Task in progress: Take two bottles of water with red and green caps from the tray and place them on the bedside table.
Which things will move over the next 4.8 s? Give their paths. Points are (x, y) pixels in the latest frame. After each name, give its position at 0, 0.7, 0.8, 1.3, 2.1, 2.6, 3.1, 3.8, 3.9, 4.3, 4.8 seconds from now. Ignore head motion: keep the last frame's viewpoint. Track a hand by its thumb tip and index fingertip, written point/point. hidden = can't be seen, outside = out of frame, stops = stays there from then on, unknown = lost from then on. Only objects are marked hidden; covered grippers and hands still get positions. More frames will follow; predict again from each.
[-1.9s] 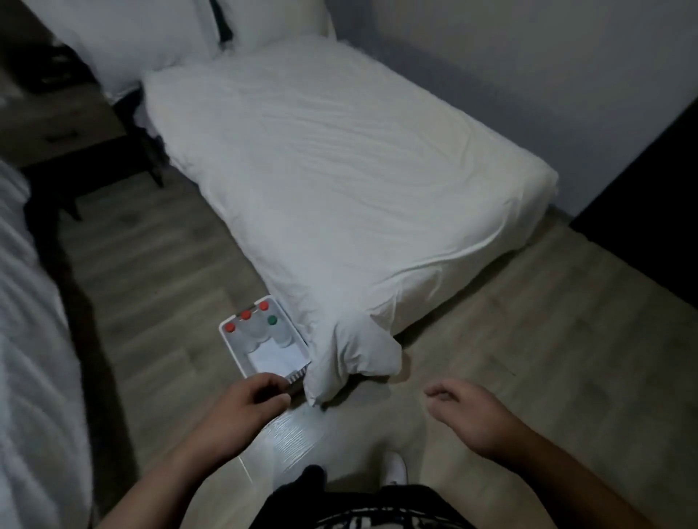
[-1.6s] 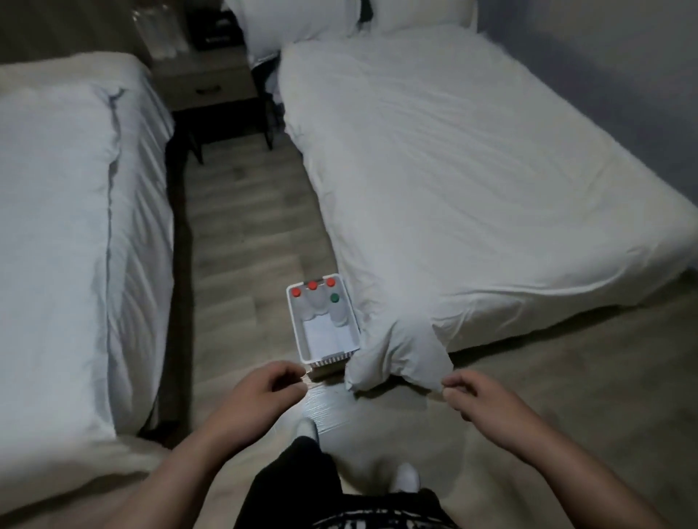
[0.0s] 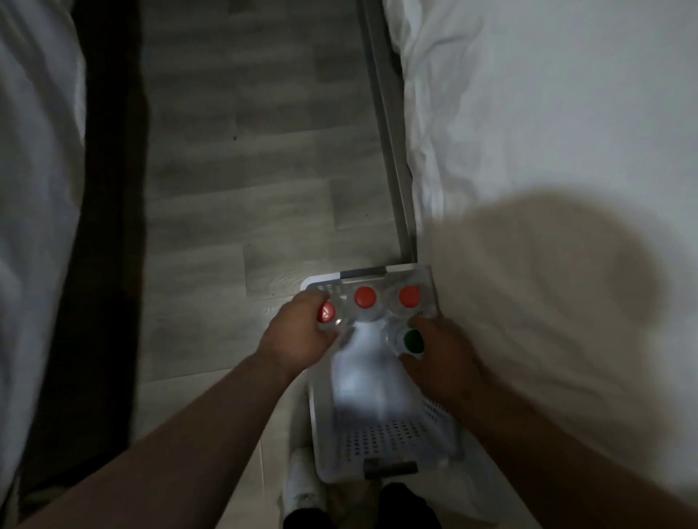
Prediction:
red-capped water bottle: (332, 319) (306, 382) (270, 434) hidden hidden hidden hidden hidden hidden outside outside
green-capped water bottle: (402, 341) (450, 397) (483, 431) hidden hidden hidden hidden outside outside outside outside
left hand: (343, 330)/(333, 312) (307, 421)/(280, 396) (258, 507)/(215, 449) unknown
right hand: (404, 357)/(411, 334) (496, 442)/(489, 392) outside/(557, 428) unknown

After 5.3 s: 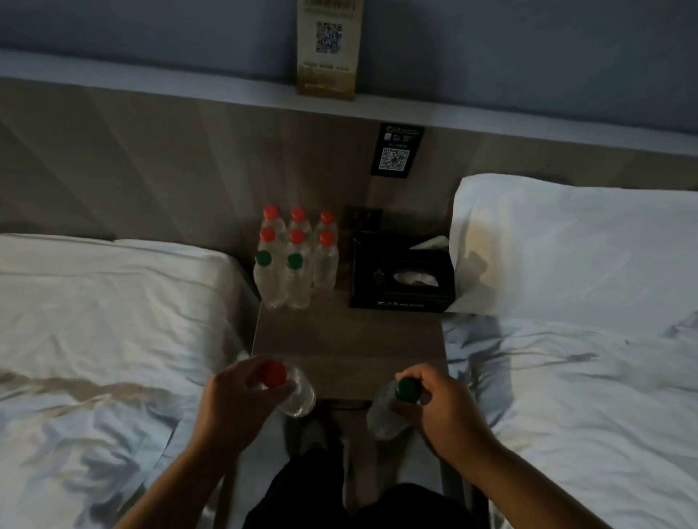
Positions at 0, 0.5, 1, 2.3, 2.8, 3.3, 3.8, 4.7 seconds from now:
red-capped water bottle: (290, 390) (265, 304) (266, 305) (265, 302) (268, 305) (268, 305) hidden hidden
green-capped water bottle: (390, 409) (324, 302) (318, 295) (325, 282) (325, 284) (325, 284) hidden hidden
left hand: (299, 388)/(290, 364) (275, 302)/(269, 293) (278, 306)/(266, 291) (278, 314)/(266, 290) (306, 388)/(296, 392) outside/(445, 509) outside outside
right hand: (389, 404)/(397, 385) (319, 294)/(329, 280) (314, 294)/(318, 279) (321, 287)/(337, 277) (393, 396)/(390, 386) outside outside outside

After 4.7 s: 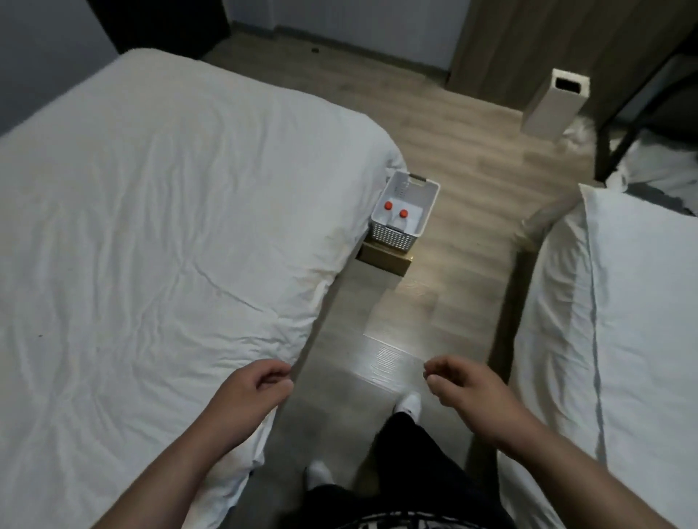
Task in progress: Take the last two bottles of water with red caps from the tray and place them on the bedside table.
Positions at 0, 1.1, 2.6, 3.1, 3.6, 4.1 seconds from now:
red-capped water bottle: (400, 222) (400, 222) (400, 222) (409, 220) (431, 182) (471, 156)
red-capped water bottle: (386, 215) (386, 215) (386, 215) (388, 212) (421, 163) (480, 110)
left hand: (289, 387)/(295, 376) (442, 191)/(438, 195) (411, 203)/(404, 200) (413, 212)/(406, 215) (439, 178)/(438, 170) (491, 143)/(465, 147)
right hand: (425, 380)/(420, 372) (533, 190)/(530, 189) (408, 195)/(399, 193) (389, 212)/(380, 209) (423, 164)/(416, 158) (489, 109)/(481, 99)

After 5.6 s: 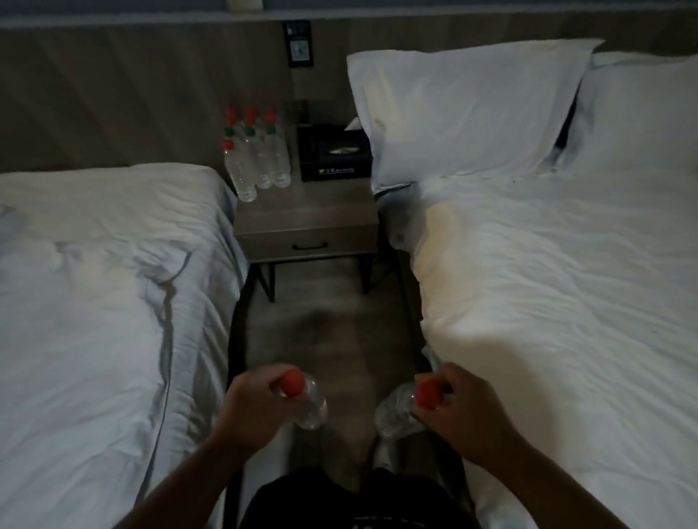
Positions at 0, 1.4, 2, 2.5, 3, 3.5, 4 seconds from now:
red-capped water bottle: (305, 401) (241, 159) (255, 155) (253, 158) (258, 172) (257, 162) (257, 162)
red-capped water bottle: (405, 409) (298, 158) (278, 142) (280, 155) (279, 158) (277, 164) (279, 165)
left hand: (316, 402)/(313, 379) (247, 157)/(241, 145) (259, 154)/(252, 149) (251, 174)/(230, 158) (265, 186)/(245, 174) (254, 181)/(242, 172) (257, 178)/(247, 174)
right hand: (405, 409)/(420, 391) (303, 161)/(303, 151) (280, 145)/(281, 140) (277, 164)/(281, 156) (275, 172)/(277, 160) (272, 176)/(283, 153) (273, 177)/(281, 153)

